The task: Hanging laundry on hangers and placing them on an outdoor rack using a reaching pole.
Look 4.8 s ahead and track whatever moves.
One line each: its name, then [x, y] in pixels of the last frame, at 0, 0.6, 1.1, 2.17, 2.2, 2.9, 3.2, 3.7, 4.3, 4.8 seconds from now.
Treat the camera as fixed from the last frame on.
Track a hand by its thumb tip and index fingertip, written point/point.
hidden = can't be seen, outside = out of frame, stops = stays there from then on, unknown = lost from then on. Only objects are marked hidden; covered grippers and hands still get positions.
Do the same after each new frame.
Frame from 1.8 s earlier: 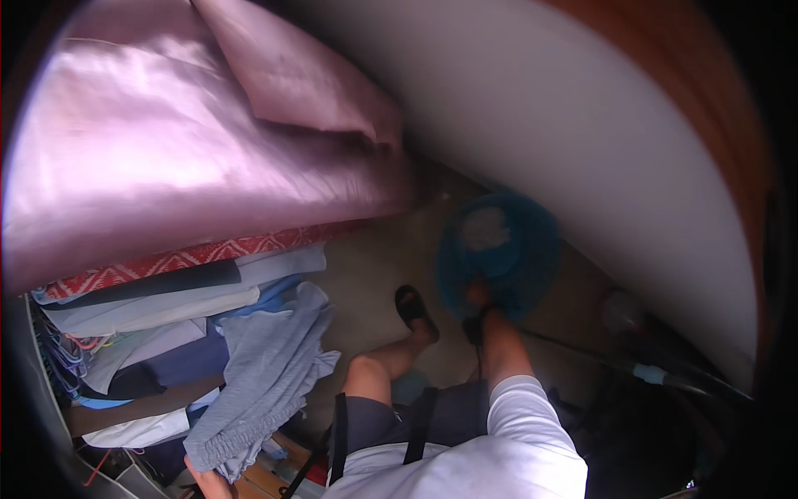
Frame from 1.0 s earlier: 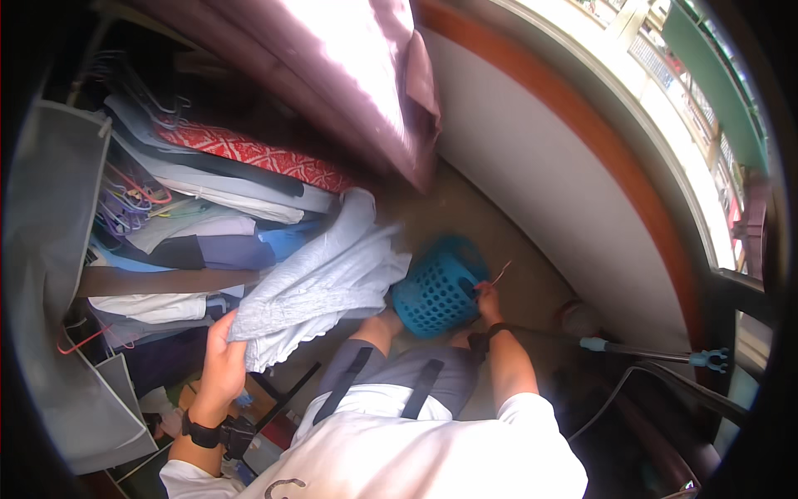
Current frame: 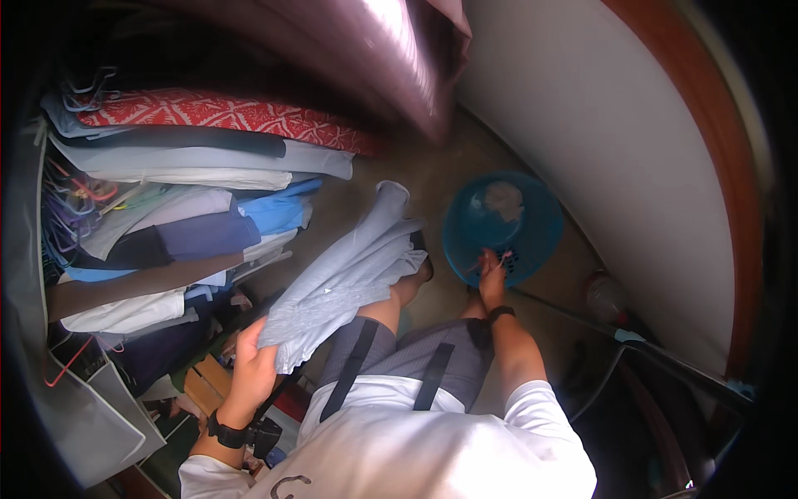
grey shorts: [347, 279] [354, 278] [369, 281] [365, 275] [367, 276] [369, 269] [372, 273] stops
pink wire hanger: [493, 262] [495, 274] [490, 277] [478, 239] [483, 239] [487, 203] [480, 209] [477, 224] [484, 219] [474, 235]
blue laundry basket: [503, 231] [494, 230] [500, 228] [499, 227] [503, 228] [493, 202] [492, 205] [493, 204] [500, 205] [482, 205]
left hand: [277, 332]/[285, 317] [294, 331]/[301, 318] [307, 328]/[315, 319] [311, 327]/[320, 318] [315, 327]/[324, 319] [319, 327]/[329, 321] stops
right hand: [492, 252]/[488, 246] [520, 268]/[513, 266] [511, 273]/[503, 273] [499, 212]/[492, 216] [505, 213]/[500, 218] [506, 197]/[495, 197] [472, 198]/[469, 199] [460, 195]/[451, 192] [464, 198]/[463, 193] [454, 211]/[451, 208]

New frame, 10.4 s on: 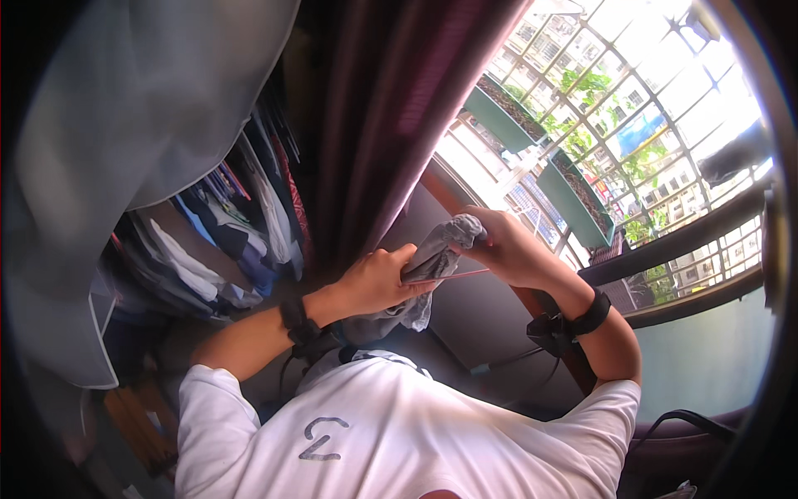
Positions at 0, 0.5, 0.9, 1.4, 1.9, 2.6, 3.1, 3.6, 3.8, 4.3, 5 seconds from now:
grey shorts: [421, 268] [554, 243] [512, 281] [490, 310] [462, 293] [473, 255] [487, 247] [509, 289] [517, 282] [560, 282] [541, 254]
pink wire hanger: [455, 274] [505, 329] [528, 335] [490, 399] [506, 294] [464, 202] [514, 230] [527, 254] [543, 256] [570, 248] [576, 172]
left hand: [432, 289]/[412, 266] [439, 303]/[431, 283] [438, 287]/[418, 276] [427, 335]/[413, 288] [420, 247]/[418, 236] [390, 230]/[388, 236] [415, 230]/[413, 227] [424, 239]/[418, 240] [442, 237]/[432, 241] [490, 251]/[492, 242] [517, 168]/[478, 193]
right hand: [459, 248]/[459, 230] [667, 137]/[644, 125] [580, 222]/[591, 201] [527, 230]/[526, 212] [572, 229]/[568, 209] [557, 260]/[550, 266] [525, 272]/[544, 256] [605, 274]/[594, 279] [607, 289]/[605, 297] [427, 289]/[431, 281] [496, 343]/[498, 347]

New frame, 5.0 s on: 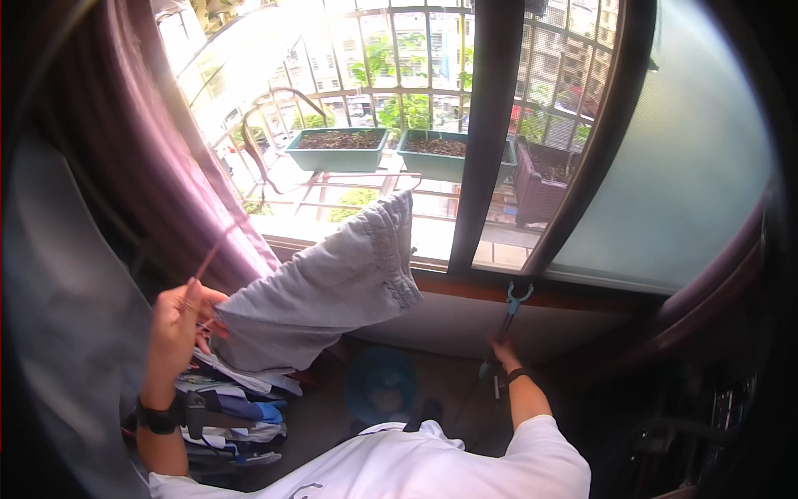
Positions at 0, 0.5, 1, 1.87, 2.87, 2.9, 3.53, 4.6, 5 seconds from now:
grey shorts: [322, 287] [322, 292] [153, 308] [191, 41] outside hidden hidden hidden hidden
pink wire hanger: [287, 200] [305, 192] [221, 179] outside hidden hidden hidden hidden hidden
metal reaching pole with blue fork: [501, 339] [401, 319] [339, 252] [354, 144] [550, 59] [543, 51] outside outside [534, 159]
sliding glass window pane: [623, 150] [623, 150] [623, 150] [660, 74] [709, 66] stops
left hand: [195, 279]/[223, 298] [218, 256]/[233, 266] [146, 255]/[198, 257] [357, 203]/[374, 212] [544, 60]/[540, 33] [527, 76]/[526, 44] [338, 224]/[350, 212] [353, 259]/[357, 249] [381, 215]/[391, 196]
right hand: [489, 332]/[497, 332] [397, 331]/[405, 328] [341, 249]/[355, 257] [462, 166]/[480, 159] [485, 274]/[487, 273] [491, 263]/[492, 264] [575, 30]/[564, 50] [592, 10]/[583, 30] [501, 202]/[498, 214]

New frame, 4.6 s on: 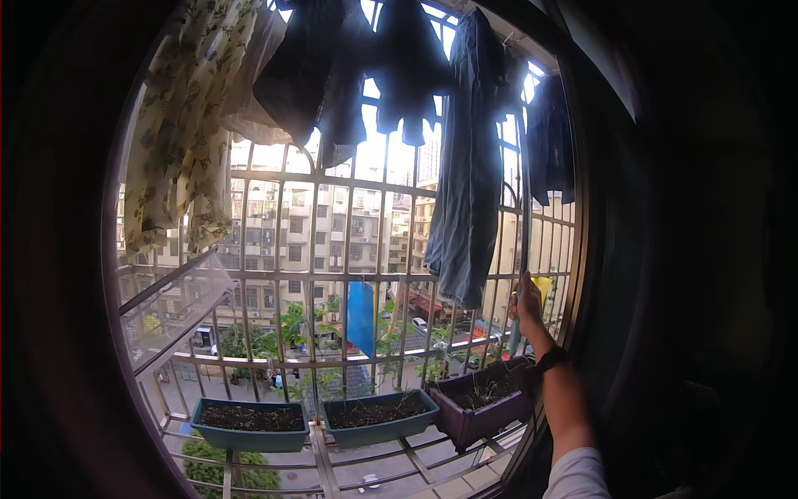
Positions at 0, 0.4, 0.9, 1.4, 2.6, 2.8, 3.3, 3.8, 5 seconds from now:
metal reaching pole with blue fork: [524, 268] [515, 403] [496, 480] [629, 497] [623, 482] [605, 484] [588, 489] [578, 480] outside
sliding glass window pane: [617, 262] [617, 262] [617, 262] [590, 334] [483, 391] [408, 407] [359, 403] stops
left hand: outside outside/[392, 480] [485, 468]/[476, 455] [511, 432]/[500, 425] [424, 481]/[422, 478] outside/[337, 498] outside/[383, 497] unknown
right hand: [524, 267]/[513, 285] [494, 442]/[490, 450] outside outside outside outside outside outside unknown

